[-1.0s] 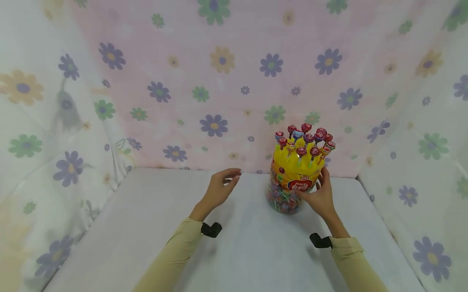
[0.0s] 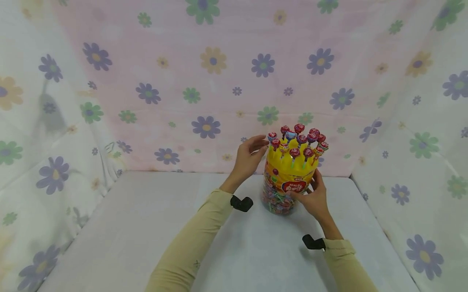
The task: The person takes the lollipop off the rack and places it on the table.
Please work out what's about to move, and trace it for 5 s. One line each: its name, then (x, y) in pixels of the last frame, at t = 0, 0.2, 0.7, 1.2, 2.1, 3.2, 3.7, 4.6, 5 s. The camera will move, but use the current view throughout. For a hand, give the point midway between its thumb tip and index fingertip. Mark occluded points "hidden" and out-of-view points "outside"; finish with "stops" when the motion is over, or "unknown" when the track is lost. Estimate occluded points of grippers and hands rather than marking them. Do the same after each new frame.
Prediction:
blue lollipop with green stick: (272, 136) (272, 136) (272, 137) (271, 135) (245, 154) (240, 182) (241, 187) (247, 189) (247, 189)
left hand: (262, 142) (264, 142) (266, 140) (265, 137) (241, 156) (235, 185) (236, 188) (238, 184) (251, 170)

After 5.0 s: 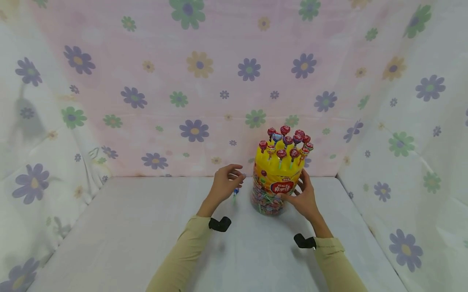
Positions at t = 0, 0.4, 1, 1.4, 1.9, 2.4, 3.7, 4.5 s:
red lollipop: (263, 145) (263, 145) (262, 144) (262, 145) (261, 140) (249, 145) (227, 177) (222, 189)
left hand: (240, 172) (249, 155) (256, 147) (259, 147) (257, 141) (246, 147) (223, 179) (218, 191)

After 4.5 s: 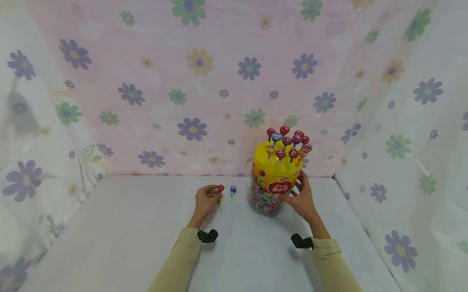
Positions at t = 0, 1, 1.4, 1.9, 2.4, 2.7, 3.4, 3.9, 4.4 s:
left hand: (216, 191) (219, 190) (218, 190) (219, 188) (229, 180) (237, 172) (263, 154) (266, 151) (266, 150)

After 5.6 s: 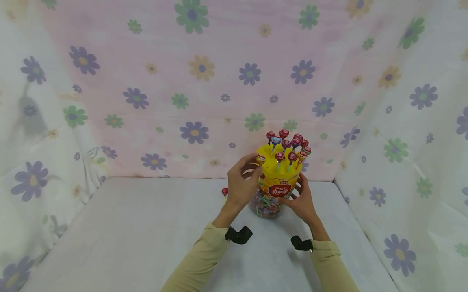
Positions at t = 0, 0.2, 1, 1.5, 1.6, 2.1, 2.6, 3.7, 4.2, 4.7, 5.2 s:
orange lollipop: (261, 159) (256, 163) (236, 178) (224, 191) (221, 192) stops
left hand: (256, 161) (251, 165) (232, 180) (219, 193) (217, 194) (213, 193) (213, 191) (210, 190) (215, 182) (224, 174) (242, 158)

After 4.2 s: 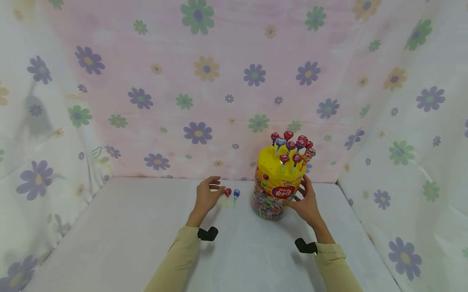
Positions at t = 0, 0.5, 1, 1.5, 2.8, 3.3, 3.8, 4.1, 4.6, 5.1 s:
dark red lollipop: (275, 136) (275, 136) (275, 136) (275, 136) (265, 132) (249, 157) (230, 179) (220, 188) (213, 191) (214, 190)
left hand: (218, 182) (228, 175) (246, 159) (261, 140) (262, 134) (246, 158) (228, 180) (218, 189) (210, 192) (211, 191)

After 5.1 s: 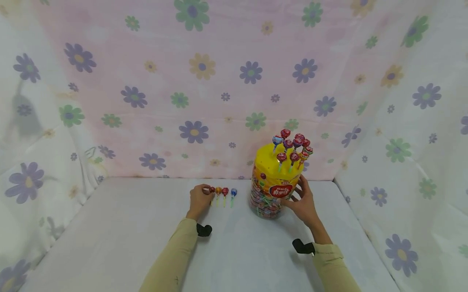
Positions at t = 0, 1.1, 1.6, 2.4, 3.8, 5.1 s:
blue lollipop: (277, 140) (277, 140) (277, 140) (277, 141) (232, 172) (204, 190)
left hand: (208, 191) (220, 172) (253, 149) (273, 142) (228, 174) (198, 192)

